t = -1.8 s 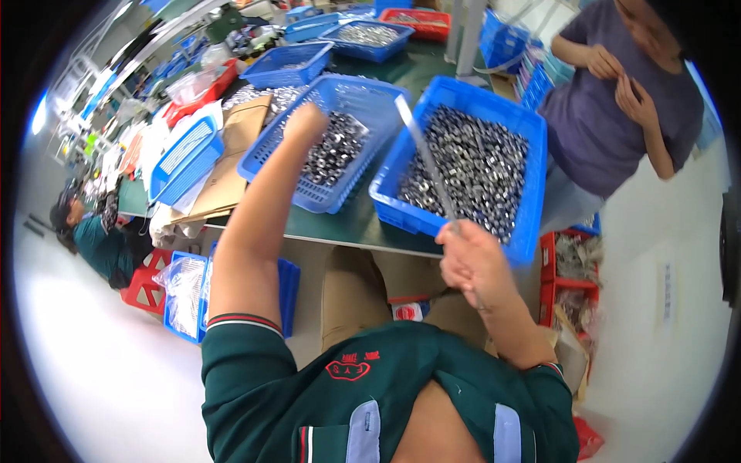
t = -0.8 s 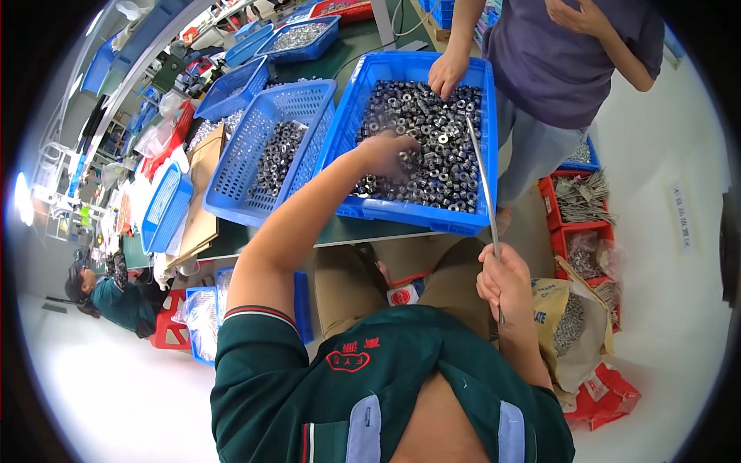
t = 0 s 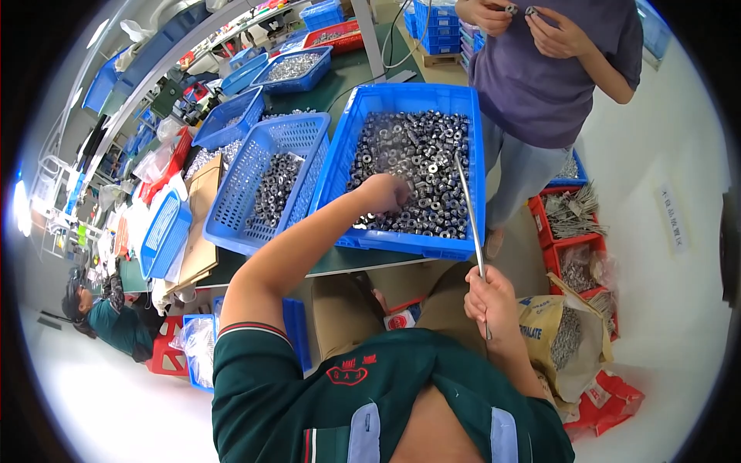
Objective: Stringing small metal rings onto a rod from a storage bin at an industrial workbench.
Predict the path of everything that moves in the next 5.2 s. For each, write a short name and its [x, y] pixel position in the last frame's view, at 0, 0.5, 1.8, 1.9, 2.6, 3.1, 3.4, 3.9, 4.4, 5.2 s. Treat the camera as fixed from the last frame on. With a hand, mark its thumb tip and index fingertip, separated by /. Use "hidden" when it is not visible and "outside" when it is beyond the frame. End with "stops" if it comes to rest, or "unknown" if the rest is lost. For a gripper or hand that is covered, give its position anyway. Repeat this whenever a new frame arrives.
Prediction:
long thin metal rod: [477, 241] [448, 231] [411, 216] [409, 215] [426, 219] [427, 229] [425, 229] [425, 205] [428, 232] [417, 224]
handful of small metal rings: [401, 194] [381, 167] [375, 156] [375, 156] [376, 163] [378, 158] [378, 158] [387, 168] [377, 158] [385, 164]
left hand: [396, 215]/[398, 206] [388, 140]/[389, 149] [372, 125]/[380, 128] [371, 125]/[380, 128] [379, 145]/[383, 145] [372, 129]/[387, 140] [378, 128]/[391, 141] [385, 134]/[399, 151] [376, 136]/[384, 136] [388, 143]/[398, 134]
right hand: [474, 275]/[473, 280] [458, 277]/[456, 281] [415, 254]/[413, 260] [410, 256]/[409, 260] [435, 256]/[431, 265] [440, 271]/[435, 277] [432, 268]/[429, 274] [428, 237]/[423, 247] [439, 273]/[434, 279] [419, 265]/[417, 269]

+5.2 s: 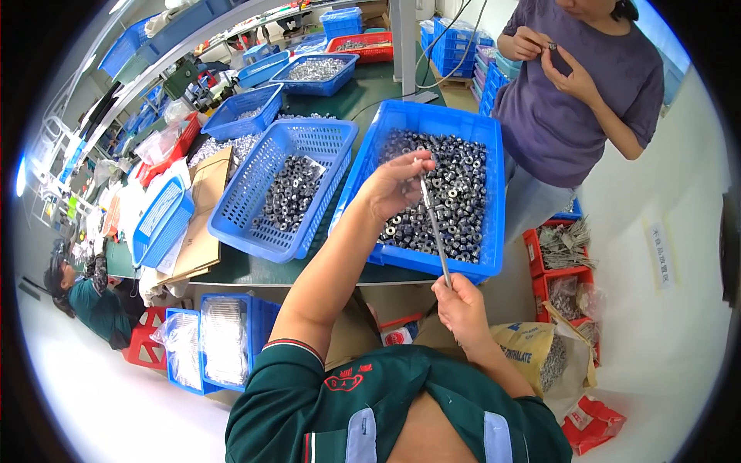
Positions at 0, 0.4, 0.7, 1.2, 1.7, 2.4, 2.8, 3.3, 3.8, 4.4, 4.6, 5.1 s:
long thin metal rod: [440, 245] [455, 236] [453, 252] [448, 252] [450, 238] [451, 263] [445, 248] [459, 245] [451, 254] [446, 256] [452, 245] [398, 216]
handful of small metal rings: [412, 183] [404, 179] [408, 169] [418, 186] [432, 188] [427, 203] [425, 194] [444, 199] [431, 208] [427, 205] [437, 194] [365, 161]
left hand: [419, 163]/[428, 155] [402, 161]/[406, 161] [401, 153]/[410, 157] [408, 151]/[417, 165] [422, 156]/[436, 175] [396, 141]/[417, 164] [406, 145]/[427, 172] [413, 164]/[416, 159] [413, 158]/[420, 154] [412, 155]/[419, 150] [428, 166]/[439, 157] [397, 176]/[365, 147]
right hand: [438, 286]/[436, 289] [456, 276]/[451, 281] [458, 294]/[454, 299] [456, 297]/[452, 302] [451, 277]/[448, 284] [457, 298]/[451, 304] [448, 289]/[445, 294] [463, 287]/[458, 292] [459, 296]/[454, 302] [451, 295]/[446, 301] [455, 282]/[449, 289] [400, 236]/[398, 248]

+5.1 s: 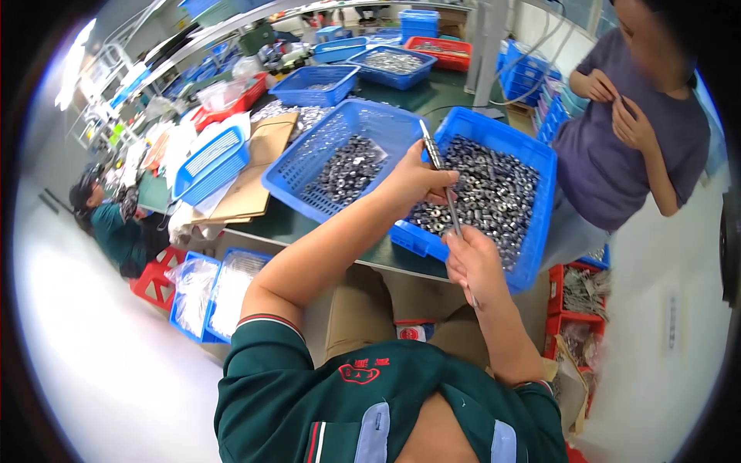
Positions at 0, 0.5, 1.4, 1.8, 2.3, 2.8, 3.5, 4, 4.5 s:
long thin metal rod: [453, 212] [361, 205] [514, 281] [515, 282] [511, 284] [516, 285] [520, 283] [509, 280] [497, 265]
handful of small metal rings: [433, 155] [351, 168] hidden hidden hidden hidden hidden hidden hidden
handful of small metal rings: hidden hidden hidden hidden hidden hidden [487, 226] [480, 186] [471, 183]
left hand: [459, 176]/[432, 144] [356, 169]/[352, 165] [489, 229]/[496, 207] [493, 246]/[517, 211] [493, 254]/[513, 228] [493, 248]/[502, 221] [490, 242]/[490, 230] [494, 163]/[496, 178] [481, 161]/[488, 174]
right hand: [451, 231]/[446, 242] [354, 207]/[357, 218] [507, 326]/[503, 327] [504, 327]/[501, 327] [501, 323]/[497, 325] [506, 322]/[502, 325] [509, 318]/[507, 321] [501, 316]/[499, 318] [494, 304]/[491, 307]

